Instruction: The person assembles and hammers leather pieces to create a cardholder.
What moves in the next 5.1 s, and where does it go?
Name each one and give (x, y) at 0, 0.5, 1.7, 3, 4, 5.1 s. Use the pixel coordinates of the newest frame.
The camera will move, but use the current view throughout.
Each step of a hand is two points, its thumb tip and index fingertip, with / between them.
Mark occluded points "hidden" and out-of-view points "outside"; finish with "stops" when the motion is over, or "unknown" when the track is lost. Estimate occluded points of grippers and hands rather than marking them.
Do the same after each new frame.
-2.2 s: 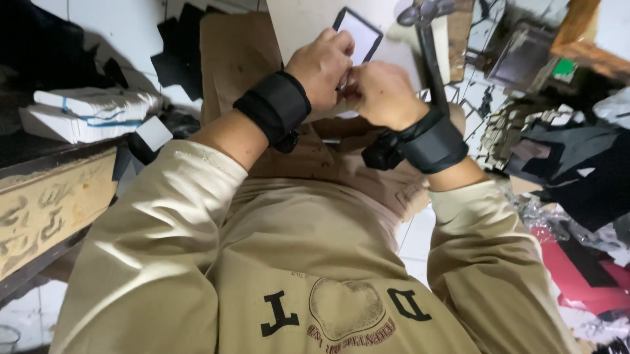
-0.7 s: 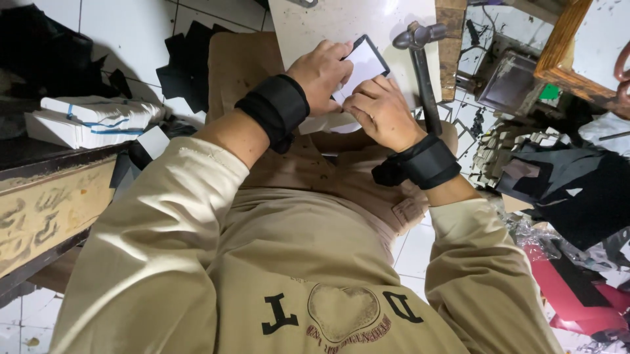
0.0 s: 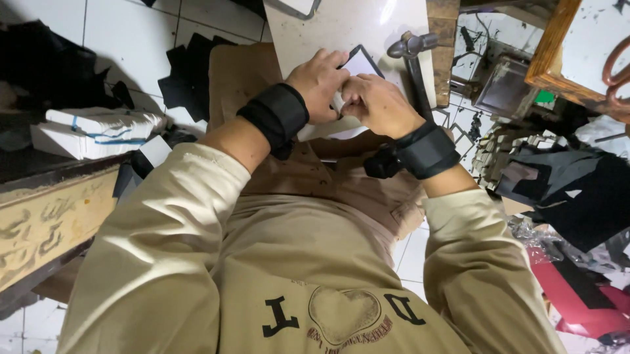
black leather cardholder: (354, 75) (351, 77) (351, 75) (353, 81) (350, 78) (334, 90)
ball-peen hammer: (415, 74) (418, 70) (365, 120) (418, 63) (400, 100) (406, 109)
left hand: (336, 111)/(340, 85) (333, 110)/(334, 89) (322, 92)/(333, 86) (341, 100)/(353, 72) (339, 95)/(350, 67) (337, 93)/(350, 63)
right hand: (346, 112)/(348, 99) (411, 83)/(424, 65) (356, 126)/(370, 122) (408, 72)/(412, 53) (392, 107)/(396, 87) (398, 113)/(398, 100)

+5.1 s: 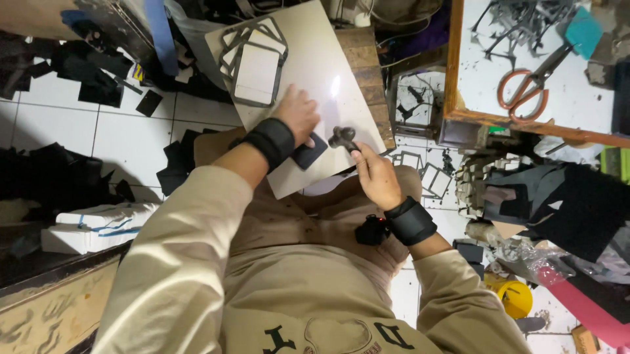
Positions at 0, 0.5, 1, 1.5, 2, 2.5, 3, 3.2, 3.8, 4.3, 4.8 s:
ball-peen hammer: (351, 148) (343, 138) (345, 147) (332, 163) (348, 145) (335, 130) (339, 122) (340, 134) (334, 148) (333, 161) (323, 172)
left hand: (307, 149)/(313, 124) (303, 157)/(304, 138) (303, 153)/(304, 135) (303, 154)/(306, 130) (309, 138)/(290, 136) (298, 156)/(302, 131) stops
right hand: (354, 153)/(353, 143) (347, 145)/(346, 132) (350, 154)/(349, 137) (336, 169)/(333, 158) (352, 150)/(352, 141) (338, 134)/(338, 124) (344, 129)/(341, 117) (344, 140)/(341, 128) (338, 154)/(337, 142) (338, 166)/(336, 154) (327, 178)/(325, 166)

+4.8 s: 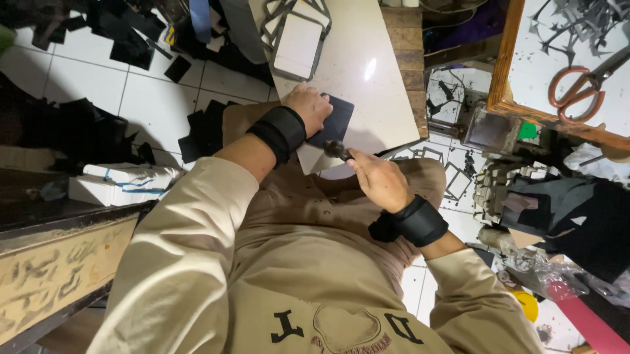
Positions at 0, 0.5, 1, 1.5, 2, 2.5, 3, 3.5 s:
ball-peen hammer: (346, 156) (339, 150) (330, 147) (325, 147) (332, 145) (405, 120) (404, 116) (400, 113)
left hand: (322, 123)/(322, 113) (326, 108)/(325, 112) (326, 107)/(328, 112) (335, 114)/(326, 115) (331, 115)/(330, 111) (331, 130)/(331, 109) (333, 134)/(323, 112) (325, 127)/(313, 112)
right hand: (350, 163)/(349, 151) (343, 157)/(344, 143) (334, 154)/(333, 141) (328, 155)/(328, 141) (335, 151)/(336, 141) (399, 124)/(409, 117) (399, 122)/(409, 115) (394, 122)/(405, 112)

